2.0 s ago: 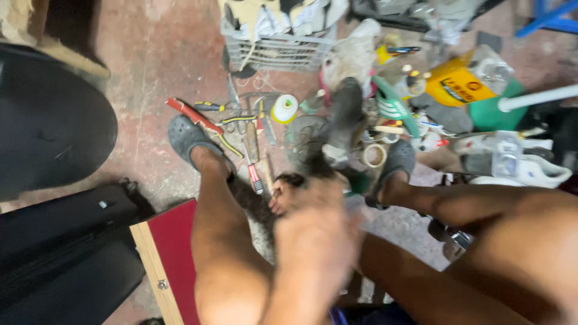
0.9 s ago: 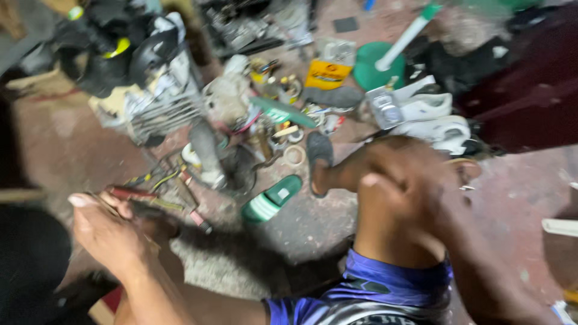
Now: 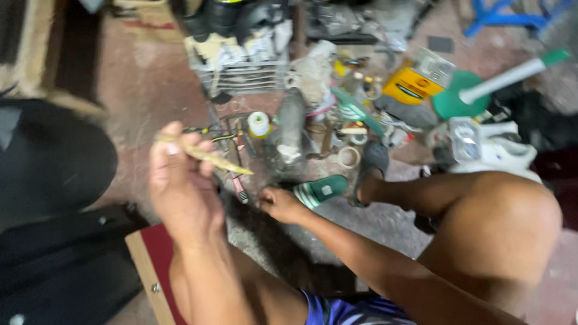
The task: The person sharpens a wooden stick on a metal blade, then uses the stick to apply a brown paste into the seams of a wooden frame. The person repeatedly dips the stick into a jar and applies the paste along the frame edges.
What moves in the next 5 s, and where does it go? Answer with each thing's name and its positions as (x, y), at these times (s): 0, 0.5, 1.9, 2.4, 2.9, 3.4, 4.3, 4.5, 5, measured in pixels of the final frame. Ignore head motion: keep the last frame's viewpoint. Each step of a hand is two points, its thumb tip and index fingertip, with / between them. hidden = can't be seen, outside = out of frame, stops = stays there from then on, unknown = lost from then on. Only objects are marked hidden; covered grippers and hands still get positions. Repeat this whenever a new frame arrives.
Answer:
thin wooden stick: (206, 156) (188, 173) (203, 167) (193, 159) (202, 159) (267, 147) (292, 131) (287, 135) (293, 123)
large curved metal knife: (252, 149) (252, 149) (242, 142) (262, 170) (328, 111) (402, 85) (345, 94) (341, 95) (338, 105)
left hand: (171, 144)/(176, 127) (150, 167)/(157, 149) (186, 155)/(184, 150) (164, 139)/(172, 128) (177, 139)/(187, 124) (252, 125)/(258, 117) (279, 123)/(276, 116) (269, 124)/(269, 116) (290, 125)/(287, 118)
right hand: (244, 200)/(247, 191) (222, 147)/(233, 125) (229, 145)/(229, 139) (247, 172)/(250, 168) (353, 103)/(349, 104) (439, 47)/(430, 57) (336, 93)/(329, 66) (334, 97)/(327, 69) (327, 111)/(323, 77)

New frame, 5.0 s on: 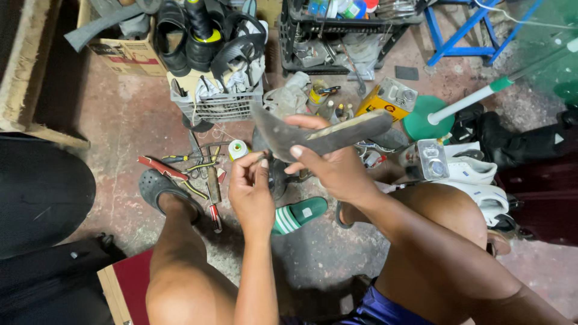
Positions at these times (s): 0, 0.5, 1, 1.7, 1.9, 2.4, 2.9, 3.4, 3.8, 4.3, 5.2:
large curved metal knife: (312, 139) (296, 143) (292, 146) (283, 153) (285, 151) (284, 158) (287, 152) (285, 151) (281, 160) (280, 162) (286, 159)
left hand: (264, 161)/(261, 155) (266, 162)/(263, 156) (266, 163)/(263, 157) (265, 165)/(260, 157) (263, 168)/(261, 160) (261, 171)/(261, 161) stops
right hand: (295, 150)/(290, 120) (278, 154)/(273, 128) (276, 156)/(272, 131) (275, 158)/(267, 137) (276, 158)/(269, 136) (274, 164)/(268, 141) (274, 161)/(270, 138) (274, 161)/(269, 137) (272, 165)/(265, 144) (273, 165)/(265, 146) (275, 163)/(270, 144)

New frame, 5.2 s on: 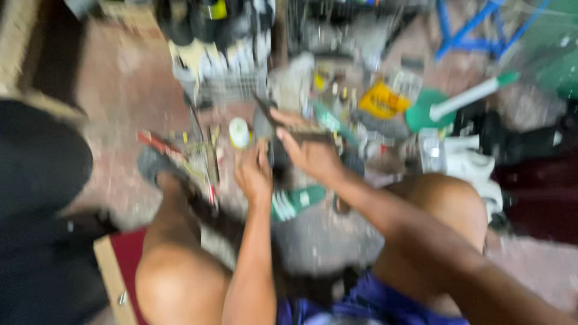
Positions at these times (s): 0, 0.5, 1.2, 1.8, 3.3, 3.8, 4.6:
thin wooden stick: hidden hidden hidden hidden (231, 164) (259, 168) (267, 168)
large curved metal knife: (291, 130) (291, 136) (291, 134) (279, 142) (286, 191) (323, 145) (315, 127)
left hand: (263, 148)/(263, 140) (267, 147)/(266, 137) (266, 150)/(263, 142) (263, 144)/(259, 141) (205, 139)/(211, 136) (222, 154)/(230, 142) (258, 159)/(266, 162)
right hand: (280, 133)/(276, 114) (278, 133)/(271, 117) (285, 139)/(281, 120) (276, 148)/(286, 145) (283, 210)/(275, 202) (307, 160)/(305, 178) (304, 148)/(296, 166)

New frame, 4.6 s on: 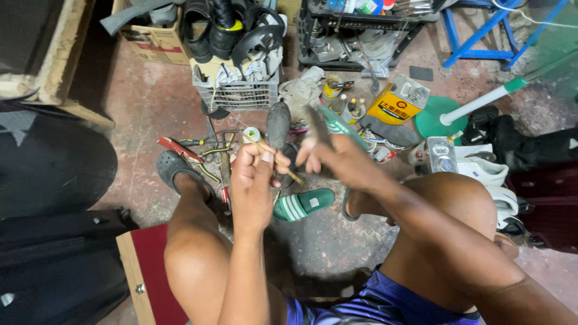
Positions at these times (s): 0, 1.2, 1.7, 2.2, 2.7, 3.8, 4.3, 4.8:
thin wooden stick: (275, 162) (257, 150) (281, 160) (287, 155) (309, 144) (279, 146) (296, 145) (298, 146)
large curved metal knife: (319, 126) (276, 141) (296, 129) (326, 114) (332, 103) (288, 150) (305, 120) (328, 89)
left hand: (268, 153)/(274, 156) (243, 146)/(258, 139) (267, 151)/(275, 148) (284, 148)/(291, 149) (312, 161)/(317, 159) (286, 156)/(284, 163) (300, 161)/(297, 148) (305, 162)/(299, 145)
right hand: (309, 145)/(302, 162) (291, 177)/(279, 127) (294, 164)/(284, 158) (313, 130)/(307, 123) (312, 130)/(312, 128) (310, 164)/(303, 142) (321, 140)/(319, 121) (315, 114)/(317, 125)

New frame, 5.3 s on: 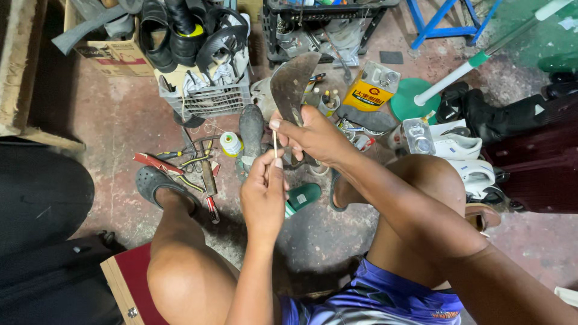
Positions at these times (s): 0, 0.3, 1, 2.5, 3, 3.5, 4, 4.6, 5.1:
thin wooden stick: (275, 149) (247, 143) (238, 141) (228, 136) (259, 162) (254, 151) (188, 158) (271, 152) (244, 130)
large curved metal knife: (291, 90) (267, 142) (250, 162) (243, 149) (274, 93) (285, 104) (261, 132) (286, 99) (269, 115)
left hand: (279, 162)/(281, 152) (248, 158)/(262, 159) (246, 166)/(255, 167) (241, 164)/(252, 167) (252, 165)/(266, 171) (251, 157)/(249, 147) (191, 157)/(199, 158) (268, 159)/(281, 164) (253, 159)/(266, 169)
right hand: (273, 123)/(274, 128) (270, 147)/(264, 132) (269, 170)/(267, 151) (268, 157)/(268, 142) (262, 124)/(264, 132) (267, 134)/(271, 146) (256, 175)/(258, 184) (261, 132)/(267, 138) (274, 133)/(271, 127)

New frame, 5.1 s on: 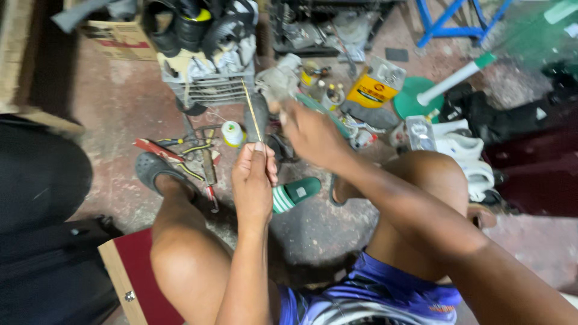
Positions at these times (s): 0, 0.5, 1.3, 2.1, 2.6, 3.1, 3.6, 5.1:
thin wooden stick: (253, 116) (235, 107) (276, 123) (292, 112) (284, 122) (284, 120) (287, 122) (252, 142)
large curved metal knife: (278, 101) (257, 151) (290, 69) (326, 65) (309, 70) (317, 66) (310, 69) (279, 123)
left hand: (261, 146)/(273, 156) (251, 151)/(262, 147) (281, 152)/(293, 167) (258, 149)/(270, 163) (283, 155)/(288, 151) (276, 155)/(285, 152) (283, 157)/(291, 158) (238, 141)/(243, 146)
right hand: (282, 120)/(279, 114) (280, 157)/(276, 136) (283, 96)/(281, 94) (297, 87)/(297, 96) (284, 101)/(285, 108) (286, 90)/(288, 104) (288, 97)/(277, 100) (260, 152)/(261, 155)

